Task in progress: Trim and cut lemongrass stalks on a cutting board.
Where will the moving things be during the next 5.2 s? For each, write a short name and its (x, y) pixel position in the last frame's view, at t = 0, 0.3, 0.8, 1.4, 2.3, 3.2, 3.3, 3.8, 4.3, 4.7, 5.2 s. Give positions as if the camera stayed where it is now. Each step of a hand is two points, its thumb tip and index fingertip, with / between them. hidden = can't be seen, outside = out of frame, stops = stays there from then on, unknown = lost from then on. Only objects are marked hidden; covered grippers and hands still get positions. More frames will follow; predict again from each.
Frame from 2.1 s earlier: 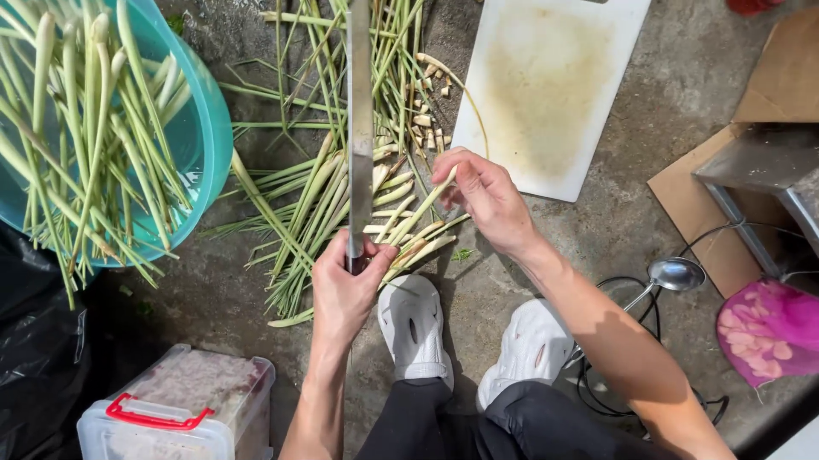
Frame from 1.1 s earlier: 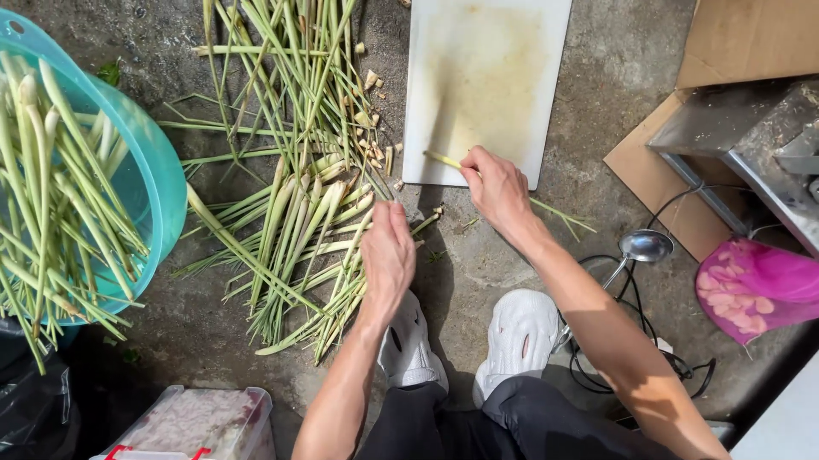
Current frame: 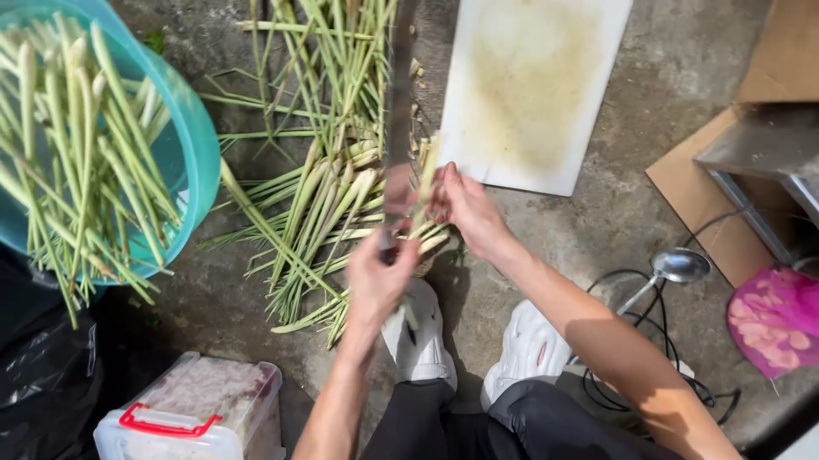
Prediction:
large kitchen knife: (398, 134) outside (340, 115) (469, 122) (278, 128) (366, 158) (354, 107) (375, 66) (402, 62) (470, 118) (477, 122)
lemongrass stalk: hidden (371, 238) (493, 181) (513, 195) (328, 189) hidden hidden hidden hidden hidden hidden
lemongrass stalk: hidden hidden hidden hidden hidden (377, 178) (397, 171) (550, 140) (461, 196) (558, 197) (560, 191)
lemongrass stalk: hidden hidden hidden hidden hidden (327, 185) (340, 176) (394, 170) (411, 160) hidden hidden
left hand: (410, 242)/(400, 226) (90, 253)/(70, 265) (335, 223)/(351, 238) (441, 201)/(436, 212) (343, 237)/(333, 228) (372, 216)/(351, 215) (377, 204)/(355, 199) (405, 152)/(386, 166) (437, 142)/(424, 155) (435, 200)/(438, 211) (441, 190)/(443, 205)
right hand: (448, 168)/(427, 176) (373, 215)/(396, 231) (505, 129)/(501, 92) (480, 167)/(485, 168) (435, 168)/(420, 176) (379, 153)/(389, 175) (398, 152)/(404, 170) (555, 84)/(539, 85) (460, 177)/(444, 164) (524, 171)/(525, 170) (529, 167)/(528, 168)

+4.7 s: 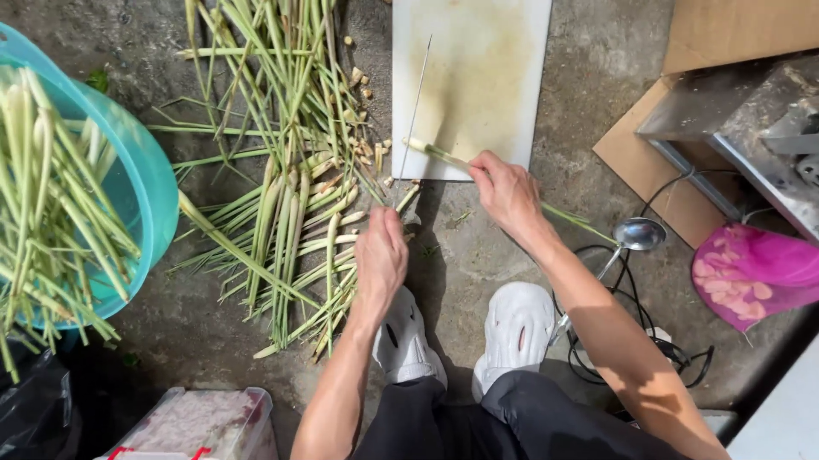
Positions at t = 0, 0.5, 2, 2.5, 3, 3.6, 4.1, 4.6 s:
large kitchen knife: (411, 125) (418, 128) (350, 109) (32, 207) (79, 207) (390, 124) (406, 107) (409, 126)
lemongrass stalk: (509, 190) (510, 184) (464, 221) (138, 246) hidden hidden hidden hidden
lemongrass stalk: hidden hidden hidden (314, 266) (316, 251) (500, 179) (510, 166) (524, 185)
left hand: (388, 210)/(395, 220) (393, 199)/(399, 213) (398, 214)/(389, 222) (167, 284)/(148, 283) (157, 289)/(156, 288) (374, 216)/(384, 219) (388, 211)/(390, 220) (390, 200)/(393, 219)
right hand: (473, 169)/(474, 168) (477, 165)/(477, 166) (467, 201)/(451, 211) (344, 233)/(357, 244) (327, 240)/(331, 248) (448, 168)/(443, 160) (458, 160)/(450, 158) (465, 166)/(467, 164)

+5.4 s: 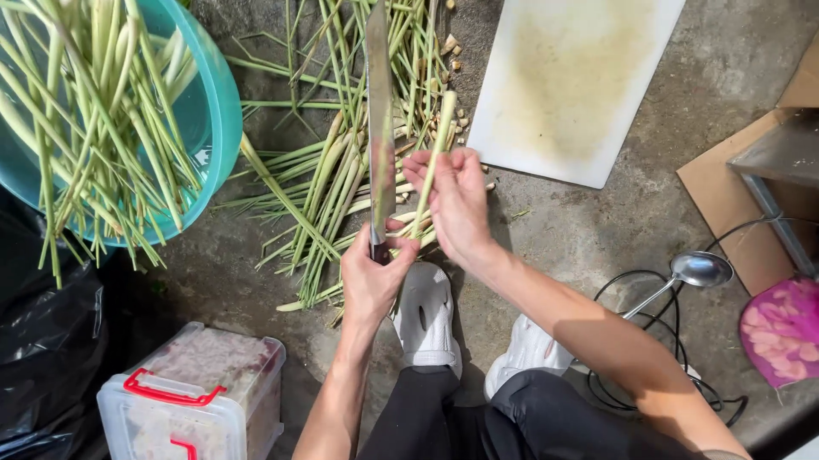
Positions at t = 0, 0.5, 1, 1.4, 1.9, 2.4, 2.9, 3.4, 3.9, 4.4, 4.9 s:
large kitchen knife: (380, 128) (30, 115) (257, 70) (514, 96) (540, 84) (490, 82) (256, 115) (121, 114) (519, 120) (497, 114) (497, 110)
lemongrass stalk: (427, 185) (97, 123) hidden hidden hidden hidden hidden hidden hidden hidden hidden
lemongrass stalk: hidden (371, 197) (688, 139) (558, 175) (578, 191) (547, 211) (307, 172) hidden hidden hidden hidden
lemongrass stalk: hidden hidden hidden hidden hidden hidden hidden (396, 191) (625, 207) (575, 204) (574, 211)
left hand: (415, 243)/(400, 226) (117, 187)/(107, 196) (288, 180)/(313, 189) (469, 188)/(475, 189) (481, 188)/(473, 187) (464, 172)/(458, 186) (315, 232)/(306, 219) (203, 221)/(204, 224) (472, 191)/(471, 190) (460, 195)/(455, 205) (462, 183)/(454, 200)
right hand: (443, 156)/(445, 162) (402, 196)/(406, 184) (719, 95)/(714, 76) (534, 153)/(531, 144) (531, 146)/(534, 146) (528, 162)/(514, 167) (411, 180)/(403, 193) (409, 175)/(405, 190) (611, 150)/(611, 125) (531, 163)/(535, 165) (530, 159)/(533, 160)

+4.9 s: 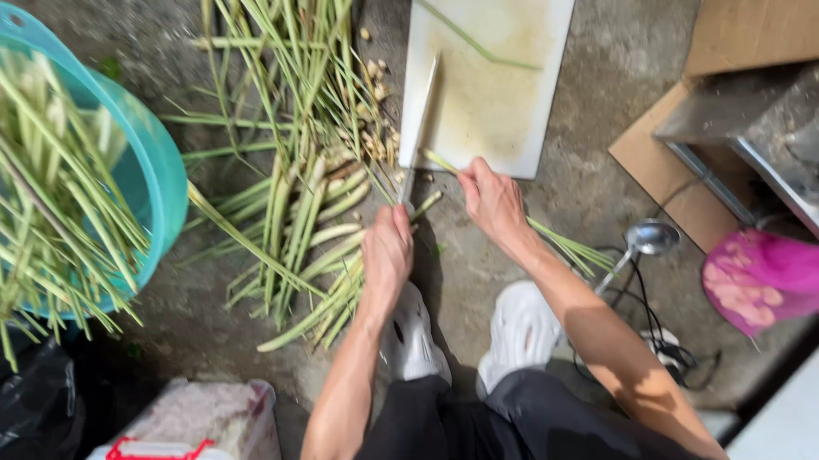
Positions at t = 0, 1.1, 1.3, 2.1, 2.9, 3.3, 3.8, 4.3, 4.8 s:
large kitchen knife: (421, 130) (12, 216) (158, 173) (443, 136) (388, 107) (351, 190) outside (413, 132) (430, 132)
lemongrass stalk: (514, 213) (45, 260) hidden hidden hidden hidden hidden hidden hidden
lemongrass stalk: hidden (312, 234) (332, 211) (530, 194) (473, 217) (326, 226) (7, 208) hidden hidden
lemongrass stalk: hidden hidden hidden hidden hidden hidden (293, 229) (533, 176) (536, 184)
left hand: (401, 206)/(399, 222) (58, 321)/(25, 318) (213, 281)/(208, 273) (416, 216)/(410, 227) (405, 203)/(399, 208) (327, 285)/(311, 262) (68, 317)/(45, 320) (379, 229)/(391, 244) (406, 208)/(404, 221)
right hand: (463, 171)/(467, 171) (303, 228)/(317, 239) (341, 206)/(333, 206) (471, 159)/(479, 162) (467, 183)/(456, 185) (375, 183)/(366, 197) (296, 207)/(315, 225) (502, 139)/(491, 119) (465, 162)/(471, 164)

